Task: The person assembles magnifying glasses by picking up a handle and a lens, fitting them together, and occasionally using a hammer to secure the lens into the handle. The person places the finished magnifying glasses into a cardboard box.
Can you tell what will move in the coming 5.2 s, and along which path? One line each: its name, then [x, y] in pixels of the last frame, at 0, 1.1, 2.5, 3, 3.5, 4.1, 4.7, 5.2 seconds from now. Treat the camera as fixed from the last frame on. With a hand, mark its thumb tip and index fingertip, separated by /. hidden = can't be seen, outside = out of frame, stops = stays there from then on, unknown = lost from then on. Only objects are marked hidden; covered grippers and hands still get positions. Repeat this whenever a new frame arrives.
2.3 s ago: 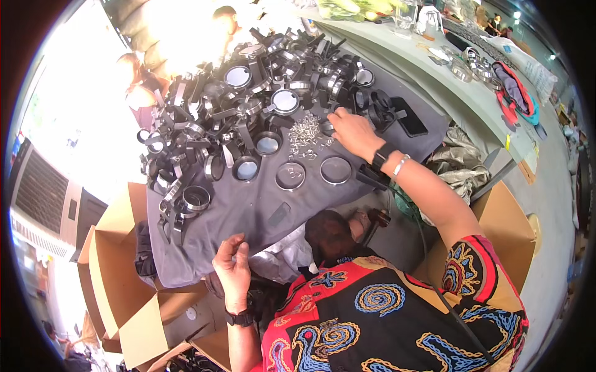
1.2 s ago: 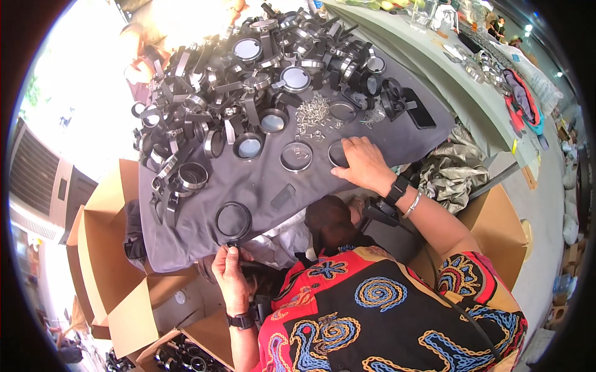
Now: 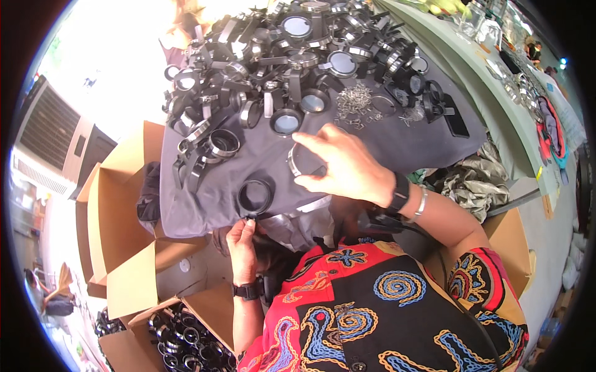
black magnifying glass frame with handle: [255, 198] [251, 200] hidden [250, 182] [214, 142] hidden hidden hidden
silver lens ring: [305, 161] [262, 186] hidden [253, 180] [216, 141] hidden hidden hidden
left hand: [251, 222]/[259, 231] [251, 222]/[260, 229] [261, 223]/[269, 226] [238, 199]/[237, 207] [210, 161]/[187, 147] [198, 188]/[168, 179] [194, 197]/[174, 184] [199, 212]/[178, 194]
right hand: [306, 183]/[306, 139] [279, 188]/[250, 174] [237, 215]/[228, 191] [260, 198]/[229, 171] [226, 156]/[229, 130] [494, 79]/[498, 77] [447, 99]/[452, 97] [445, 88]/[455, 88]

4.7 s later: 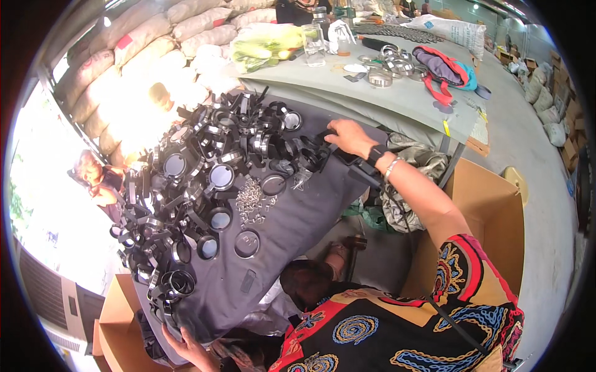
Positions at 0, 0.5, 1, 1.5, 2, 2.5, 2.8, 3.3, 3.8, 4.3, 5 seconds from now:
black magnifying glass frame with handle: [326, 141] [324, 139] [249, 241] [178, 287] [169, 301] [180, 293] [189, 300] [176, 312] [169, 324] [183, 309] [195, 320]
silver lens ring: [380, 78] [380, 78] [380, 78] [382, 76] [282, 143] [225, 286] [221, 288] [205, 295] [199, 309] [225, 305] [224, 310]
left hand: [179, 329]/[161, 324] [187, 338]/[166, 331] [273, 266]/[264, 279] [201, 315]/[211, 323] [196, 306]/[205, 308] [208, 297]/[216, 283] [211, 297]/[219, 295] [210, 303]/[221, 302] [192, 320]/[200, 317] [215, 317]/[226, 318] [212, 320]/[220, 307]
right hand: [326, 138]/[331, 131] [319, 130]/[328, 121] [246, 238]/[252, 239] [380, 84]/[379, 84] [294, 134]/[294, 138] [230, 260]/[233, 274] [225, 272]/[220, 271] [222, 309]/[223, 295] [278, 227]/[281, 220] [236, 278]/[234, 273] [225, 289]/[229, 298]

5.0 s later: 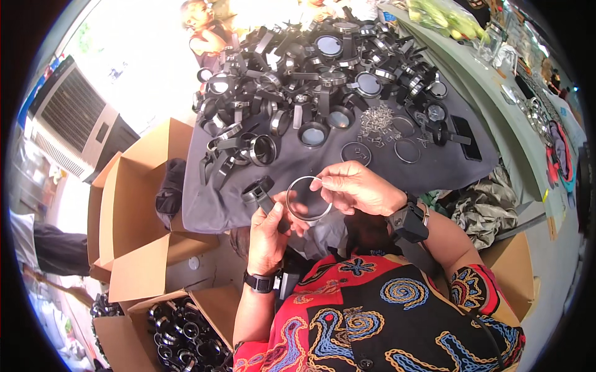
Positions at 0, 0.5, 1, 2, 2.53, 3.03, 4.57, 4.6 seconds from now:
black magnifying glass frame with handle: [258, 193] [247, 201] [246, 204] [266, 202] [265, 203] [265, 205] hidden hidden
silver lens ring: [308, 198] [298, 181] [295, 183] [288, 184] [285, 190] [258, 194] hidden hidden
left hand: [279, 202]/[293, 194] [244, 218]/[274, 231] [249, 226]/[258, 233] [263, 226]/[267, 236] [262, 225]/[266, 236] [264, 227]/[267, 238] [266, 231]/[273, 240] [266, 232]/[274, 241]
right hand: [324, 178]/[318, 191] [316, 193]/[315, 191] [304, 199]/[301, 169] [290, 194]/[307, 173] [318, 191]/[285, 175] [292, 194]/[266, 183] [248, 227]/[239, 210] [248, 228]/[239, 211]

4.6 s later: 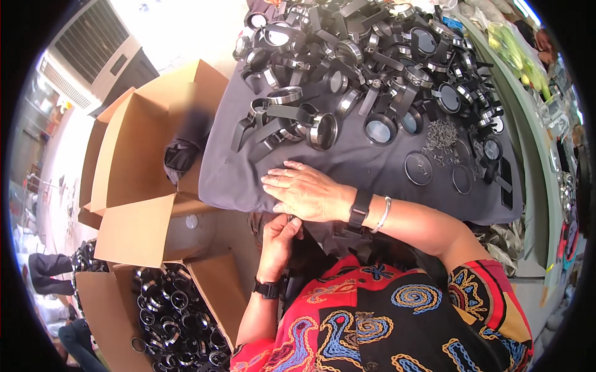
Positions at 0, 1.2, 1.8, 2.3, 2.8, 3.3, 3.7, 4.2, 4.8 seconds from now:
black magnifying glass frame with handle: hidden [301, 157] [301, 183] [301, 171] [296, 181] [210, 204] [217, 200] [220, 186] [225, 178]
silver lens ring: hidden [306, 156] [303, 181] [303, 168] [297, 179] [211, 201] [218, 196] [220, 183] [225, 176]
mallet with amber head: hidden hidden [428, 242] [428, 242] [426, 241] hidden hidden hidden [377, 176]
left hand: [297, 218]/[302, 228] [239, 177]/[233, 155] [275, 200]/[277, 215] [276, 189]/[275, 204] [271, 203]/[270, 218] [196, 227]/[203, 235] [200, 222]/[214, 226] [208, 212]/[218, 220] [220, 204]/[229, 213]
right hand: [277, 209]/[269, 186] [307, 180]/[290, 137] [493, 175]/[498, 170] [484, 223]/[483, 225] [430, 239]/[433, 241] [417, 222]/[420, 221] [408, 204]/[410, 202] [427, 240]/[429, 235] [413, 238]/[398, 180]

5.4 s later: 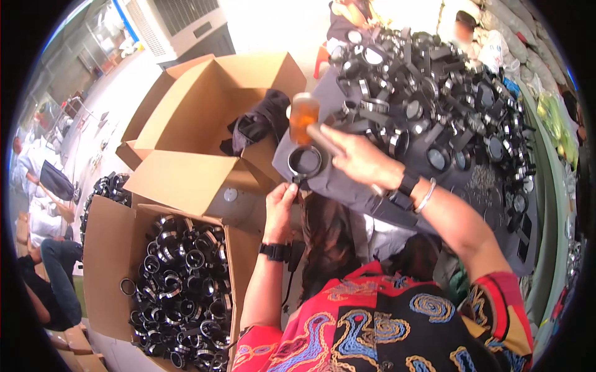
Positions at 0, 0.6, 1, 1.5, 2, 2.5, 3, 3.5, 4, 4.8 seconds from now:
black magnifying glass frame with handle: hidden hidden hidden hidden hidden hidden [364, 116] [374, 122] [362, 116] [298, 158]
silver lens ring: hidden hidden hidden hidden hidden hidden hidden hidden [363, 116] [298, 156]
mallet with amber head: [310, 126] [334, 124] [327, 173] [275, 116] [324, 120] [417, 103] [472, 147] [459, 151] [463, 148] [295, 72]
left hand: [295, 185]/[298, 196] [294, 183]/[299, 194] [297, 183]/[301, 193] [296, 184]/[300, 196] [298, 182]/[303, 193] [182, 261]/[174, 263] [353, 125]/[356, 111] [365, 126]/[373, 112] [328, 113]/[323, 119] [292, 184]/[297, 192]
right hand: [336, 156]/[322, 122] [361, 176]/[355, 132] [373, 209]/[353, 176] [330, 162]/[303, 122] [346, 167]/[336, 127] [417, 170]/[423, 127] [452, 206]/[470, 171] [444, 211]/[460, 174] [447, 206]/[463, 171] [334, 149]/[319, 101]

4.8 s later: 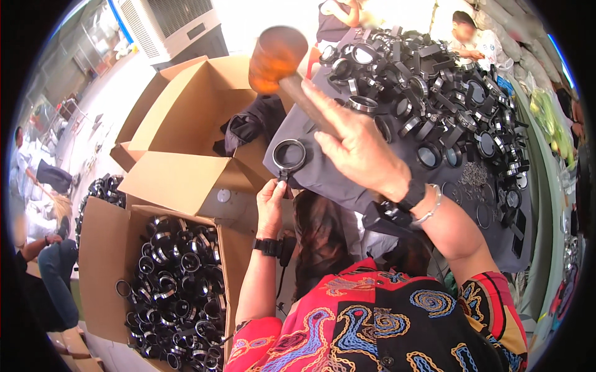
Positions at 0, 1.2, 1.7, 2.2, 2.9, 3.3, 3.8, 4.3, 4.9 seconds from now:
black magnifying glass frame with handle: [289, 156] [287, 162] [291, 156] [244, 174] hidden hidden hidden hidden hidden
silver lens ring: [289, 154] hidden [292, 153] [244, 171] hidden hidden hidden hidden hidden
mallet with amber head: [284, 71] [284, 142] [283, 109] [350, 72] [452, 130] [450, 137] [330, 120] [302, 120] [351, 88]
black magnifying glass with silver rim: hidden hidden hidden hidden [340, 109] [339, 110] [291, 159] [299, 157] [293, 160]
left hand: [283, 181]/[288, 190] [287, 179]/[291, 188] [287, 184]/[291, 193] [235, 197]/[242, 204] [333, 113]/[328, 107] [337, 111]/[325, 108] [282, 181]/[285, 184] [293, 180]/[294, 192] [289, 183]/[291, 194]
right hand: [323, 145]/[307, 98] [333, 187]/[308, 152] [323, 141]/[297, 108] [369, 133]/[374, 83] [442, 192]/[464, 149] [440, 197]/[459, 157] [358, 168]/[352, 125] [326, 149]/[311, 113] [369, 153]/[371, 101]

